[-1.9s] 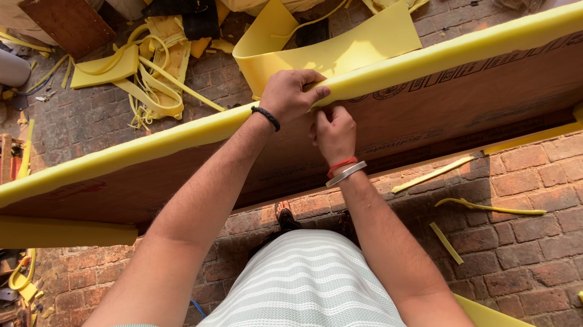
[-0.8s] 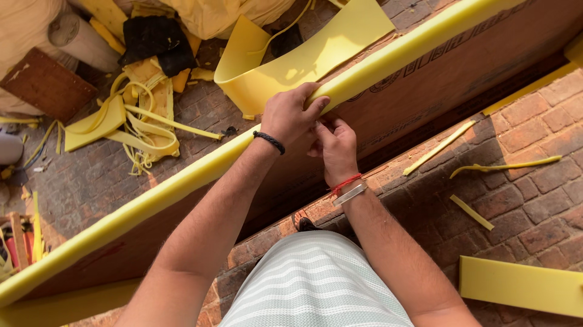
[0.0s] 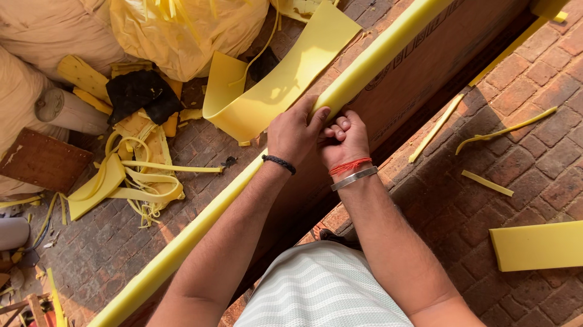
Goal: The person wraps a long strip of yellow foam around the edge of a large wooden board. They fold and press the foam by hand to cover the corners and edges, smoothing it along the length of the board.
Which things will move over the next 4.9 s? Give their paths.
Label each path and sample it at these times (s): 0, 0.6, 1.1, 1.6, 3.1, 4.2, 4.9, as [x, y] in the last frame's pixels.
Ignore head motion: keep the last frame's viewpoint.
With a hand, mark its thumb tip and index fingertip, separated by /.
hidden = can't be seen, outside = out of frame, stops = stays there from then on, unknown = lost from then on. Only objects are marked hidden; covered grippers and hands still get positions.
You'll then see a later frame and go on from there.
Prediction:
large wooden board edged with yellow foam: [305, 173] [315, 176] [327, 164] [343, 164] [343, 181] [337, 188] [331, 170]
left hand: [326, 109]/[317, 101] [328, 109]/[314, 92] [331, 114]/[316, 101] [334, 133]/[311, 101] [329, 131]/[304, 107] [314, 136]/[315, 142] [313, 133]/[293, 125]
right hand: [345, 109]/[346, 117] [340, 116]/[335, 115] [340, 108]/[331, 78] [344, 114]/[331, 78] [329, 118]/[331, 111] [328, 121]/[327, 117] [323, 127]/[308, 105]

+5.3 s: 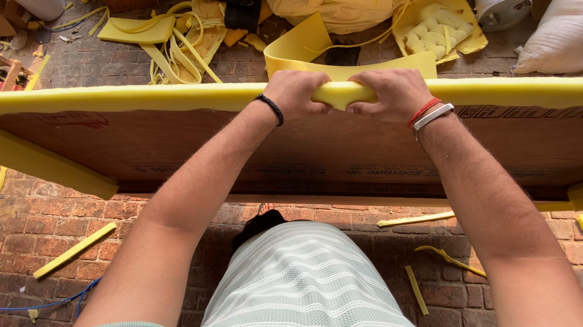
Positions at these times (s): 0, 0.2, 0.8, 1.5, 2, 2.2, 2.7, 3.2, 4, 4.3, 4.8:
large wooden board edged with yellow foam: [328, 145] [327, 148] [284, 147] [182, 140] [145, 133] [140, 131] [210, 151] [361, 159] [494, 132] [572, 129] [573, 145]
left hand: [330, 110]/[327, 85] [329, 106]/[325, 87] [228, 108]/[218, 74] [185, 112]/[173, 68] [146, 84]/[137, 70] [60, 68]/[59, 67] [219, 92]/[208, 70] [407, 105]/[403, 71] [552, 111]/[536, 89] [558, 109]/[550, 80] [546, 95]/[525, 57]
right hand: [350, 109]/[354, 82] [350, 107]/[355, 82] [321, 106]/[329, 69] [201, 106]/[194, 65] [210, 100]/[209, 70] [211, 96]/[215, 72] [277, 112]/[272, 72] [445, 148]/[464, 124] outside outside outside

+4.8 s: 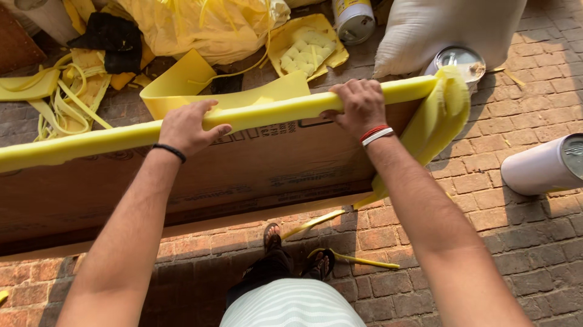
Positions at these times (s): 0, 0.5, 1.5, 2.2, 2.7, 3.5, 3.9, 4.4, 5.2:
large wooden board edged with yellow foam: [169, 182] [190, 167] [250, 134] [258, 132] [259, 133] [250, 129] [269, 119] [281, 124] [270, 143]
left hand: [231, 130]/[214, 103] [360, 157]/[362, 132] [436, 118]/[393, 91] [449, 118]/[416, 88] [447, 114]/[407, 90] [442, 95]/[400, 83] [410, 79]/[388, 78] [399, 82]/[386, 82] [354, 100]/[350, 105]
right hand: [322, 115]/[334, 89] [401, 152]/[412, 138] [447, 124]/[432, 82] [431, 136]/[425, 87] [461, 102]/[432, 80] [426, 85]/[414, 72] [391, 84]/[387, 78] [388, 78]/[367, 70] [350, 106]/[333, 105]

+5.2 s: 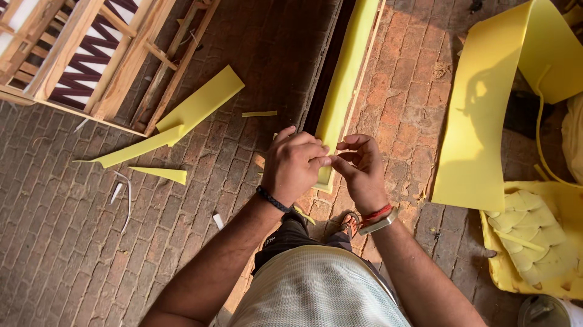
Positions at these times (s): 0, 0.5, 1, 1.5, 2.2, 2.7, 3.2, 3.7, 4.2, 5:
large wooden board edged with yellow foam: [344, 68] [345, 75] [337, 76] [331, 70] [306, 74] [314, 97] [315, 78] [315, 82] [325, 98] [340, 101]
left hand: [332, 158]/[327, 150] [331, 173]/[307, 117] [328, 174]/[299, 113] [294, 166]/[274, 126] [300, 174]/[295, 128] [315, 174]/[310, 164] [306, 181]/[303, 135] [298, 183]/[304, 142] [319, 185]/[321, 163] [327, 170]/[320, 151]
right hand: [333, 159]/[345, 139] [331, 166]/[359, 142] [349, 158]/[367, 135] [330, 156]/[357, 120] [287, 170]/[289, 128] [308, 171]/[305, 161] [310, 164]/[310, 156] [311, 165]/[310, 155] [357, 185]/[373, 175] [345, 174]/[360, 155]

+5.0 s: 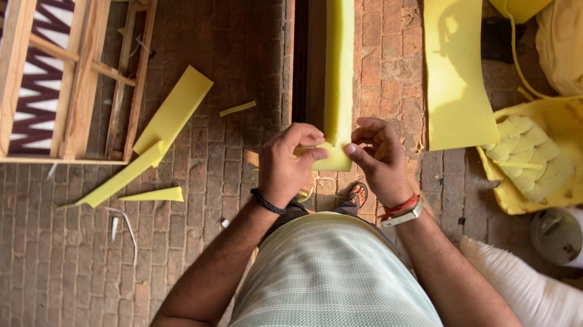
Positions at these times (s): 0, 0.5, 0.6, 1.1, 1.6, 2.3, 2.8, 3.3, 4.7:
large wooden board edged with yellow foam: [328, 73] [339, 57] [336, 55] [340, 53] [327, 48] [316, 30] [297, 95] [287, 81] [297, 78]
left hand: [331, 149]/[319, 132] [344, 150]/[319, 108] [341, 138]/[314, 99] [316, 125]/[291, 95] [330, 153]/[298, 96] [314, 150]/[287, 97] [261, 187]/[240, 130] [321, 182]/[287, 103] [318, 158]/[292, 113]
right hand: [349, 147]/[359, 124] [357, 138]/[352, 123] [357, 142]/[351, 126] [384, 140]/[380, 129] [346, 154]/[342, 142] [366, 133]/[377, 115] [316, 175]/[331, 167] [311, 179]/[301, 116] [302, 170]/[300, 137]

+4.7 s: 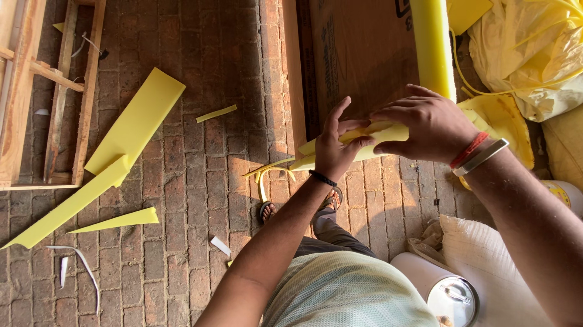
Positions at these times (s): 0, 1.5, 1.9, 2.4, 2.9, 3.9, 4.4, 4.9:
large wooden board edged with yellow foam: [369, 59] [369, 61] [371, 59] [370, 43] [380, 36] stops
left hand: [376, 140]/[348, 98] [352, 137]/[346, 117] [346, 137]/[341, 119] [344, 138]/[339, 119] [348, 139]/[347, 113] [379, 187]/[397, 142] [380, 199]/[386, 145] [429, 175]/[414, 119]
right hand: [375, 150]/[372, 117] [378, 130]/[381, 126] [369, 125]/[377, 126] [383, 123]/[383, 118] [399, 126]/[410, 90] [414, 134]/[391, 140] [399, 131]/[379, 148] [433, 92]/[428, 124]

